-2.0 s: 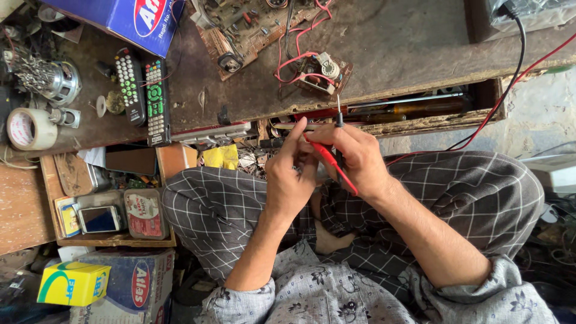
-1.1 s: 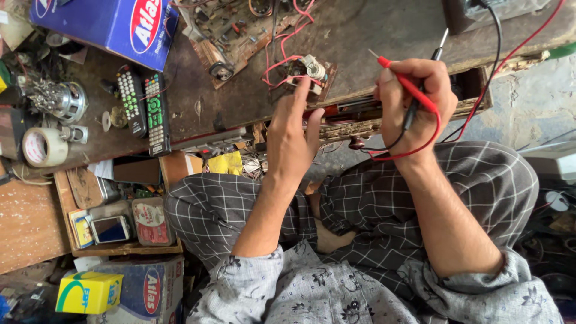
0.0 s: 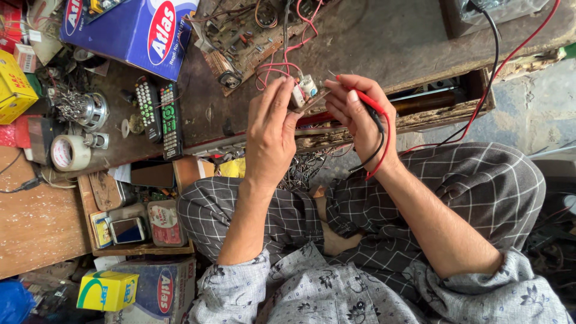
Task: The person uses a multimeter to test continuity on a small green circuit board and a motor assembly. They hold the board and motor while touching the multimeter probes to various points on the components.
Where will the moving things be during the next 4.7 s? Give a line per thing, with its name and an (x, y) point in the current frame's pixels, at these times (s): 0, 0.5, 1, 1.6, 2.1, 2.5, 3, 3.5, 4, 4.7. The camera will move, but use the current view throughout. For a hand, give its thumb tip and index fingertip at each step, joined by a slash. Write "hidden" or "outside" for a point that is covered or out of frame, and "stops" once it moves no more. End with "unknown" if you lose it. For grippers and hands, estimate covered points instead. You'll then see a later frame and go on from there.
small green circuit board with white socket: (306, 93) (307, 91) (305, 89) (301, 92) (303, 92) (301, 93) (299, 92) (304, 72) (317, 77) (317, 77)
red multimeter probe: (363, 96) (361, 91) (360, 100) (366, 99) (367, 99) (363, 101) (364, 98) (392, 137) (371, 137) (356, 141)
black multimeter probe: (371, 113) (376, 109) (369, 119) (371, 120) (373, 121) (369, 119) (370, 119) (398, 135) (393, 130) (375, 134)
left hand: (296, 113)/(290, 79) (303, 115)/(313, 92) (300, 121)/(322, 114) (298, 121)/(309, 108) (303, 123)/(319, 114) (299, 124)/(312, 118) (298, 125)/(309, 114) (285, 76)/(287, 61) (300, 80)/(303, 66) (300, 80)/(300, 62)
right hand: (354, 93)/(344, 78) (356, 91)/(347, 73) (332, 112)/(340, 77) (331, 114)/(346, 81) (334, 110)/(346, 82) (341, 103)/(342, 83) (338, 102)/(344, 80) (386, 127)/(372, 115) (361, 131)/(374, 132) (348, 134)/(358, 137)

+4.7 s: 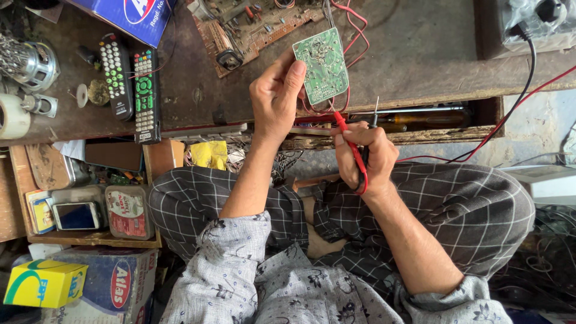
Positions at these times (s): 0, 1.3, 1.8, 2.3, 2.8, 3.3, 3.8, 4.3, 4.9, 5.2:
small green circuit board with white socket: (321, 66) (317, 61) (312, 46) (306, 40) (320, 63) stops
red multimeter probe: (349, 140) (355, 131) (355, 128) (352, 126) (354, 128) (355, 128) (353, 131) stops
black multimeter probe: (370, 135) (374, 124) (375, 119) (372, 122) (374, 124) (375, 123) (373, 125) stops
left hand: (298, 65)/(299, 45) (296, 56)/(305, 53) (288, 36)/(301, 50) (282, 31)/(294, 46) (296, 63)/(299, 43) stops
right hand: (341, 131)/(352, 136) (347, 125)/(357, 126) (348, 120)/(357, 120) (345, 121)/(355, 122) (345, 122)/(358, 126) (348, 121)/(359, 124) (346, 124)/(357, 127) stops

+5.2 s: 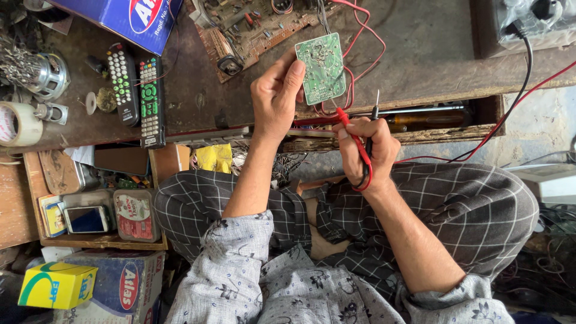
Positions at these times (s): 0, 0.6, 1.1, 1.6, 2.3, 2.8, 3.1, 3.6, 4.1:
red multimeter probe: (352, 134) (350, 135) (349, 128) (347, 129) (354, 118) (361, 113) (357, 112) (356, 106) (383, 94)
black multimeter probe: (373, 126) (370, 125) (369, 126) (366, 124) (377, 118) (387, 111) (382, 110) (379, 105) (411, 95)
left hand: (298, 66)/(302, 47) (297, 67)/(300, 48) (300, 68)/(300, 47) (304, 72)/(301, 50) (301, 77)/(298, 52) (299, 77)/(297, 52) (300, 75)/(298, 53) (302, 78)/(299, 54) (297, 71)/(295, 47)
right hand: (345, 127)/(355, 131) (343, 125)/(353, 128) (340, 123)/(353, 124) (337, 123)/(348, 123) (348, 117)/(354, 115) (351, 105)/(363, 110) (346, 104)/(356, 107) (345, 101)/(353, 97) (373, 90)/(383, 88)

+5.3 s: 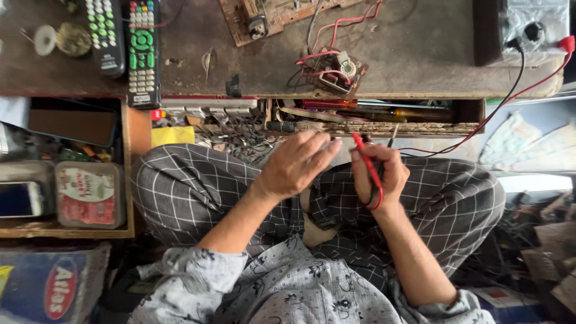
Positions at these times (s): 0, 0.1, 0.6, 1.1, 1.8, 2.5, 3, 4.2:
small green circuit board with white socket: (338, 73) (338, 73) (338, 73) (338, 73) (338, 73) (356, 78) (364, 92) (333, 116)
red multimeter probe: (366, 157) (364, 169) (373, 186) (331, 147) (329, 139) (334, 140) (330, 139) (283, 139)
black multimeter probe: (383, 161) (381, 167) (387, 185) (424, 160) (407, 121) (416, 127) (433, 125) (327, 178)
left hand: (331, 150)/(342, 141) (333, 165)/(346, 148) (358, 172)/(368, 156) (349, 140)/(347, 125) (349, 136)/(349, 124) (354, 138)/(355, 125) (353, 139)/(353, 131) (302, 133)/(302, 115)
right hand: (356, 152)/(368, 151) (354, 162)/(365, 161) (358, 176)/(371, 172) (401, 142)/(404, 137) (370, 101)/(396, 83) (390, 105)/(397, 103) (399, 115)/(409, 110) (306, 170)/(310, 165)

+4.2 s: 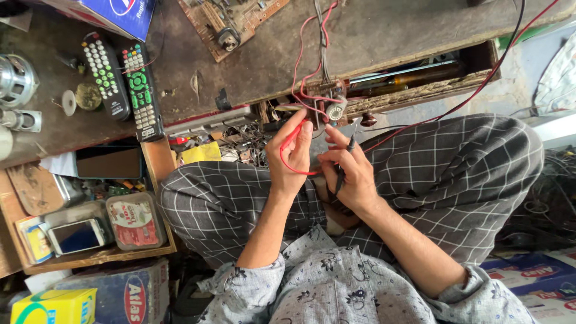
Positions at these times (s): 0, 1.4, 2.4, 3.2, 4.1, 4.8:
small green circuit board with white socket: (326, 103) (316, 111) (324, 99) (319, 110) (339, 98) (333, 94)
red multimeter probe: (292, 136) (267, 149) (288, 146) (262, 115) (287, 85) (293, 87)
black multimeter probe: (345, 164) (372, 121) (358, 128) (350, 117) (364, 110) (363, 104)
left hand: (308, 125)/(306, 108) (284, 130)/(289, 118) (311, 125)/(317, 110) (282, 102)/(275, 90) (317, 88)/(315, 78) (319, 87)/(318, 77)
right hand: (323, 160)/(324, 155) (334, 124)/(339, 84) (317, 135)/(350, 75) (317, 134)/(341, 76) (324, 122)/(353, 68) (322, 126)/(356, 62)

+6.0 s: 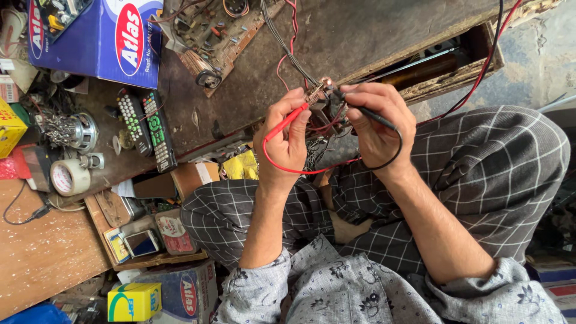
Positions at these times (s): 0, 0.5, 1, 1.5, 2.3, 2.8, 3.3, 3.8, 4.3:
red multimeter probe: (286, 121) (289, 117) (291, 116) (294, 121) (296, 129) (296, 128) (288, 127) (291, 129) (297, 134)
black multimeter probe: (367, 112) (375, 105) (376, 103) (360, 108) (352, 113) (352, 114) (362, 106) stops
right hand: (347, 108)/(352, 97) (361, 105)/(372, 95) (360, 104)/(374, 95) (348, 111)/(368, 100) (341, 116)/(357, 108) (340, 116)/(352, 109) (349, 109)/(365, 100) stops

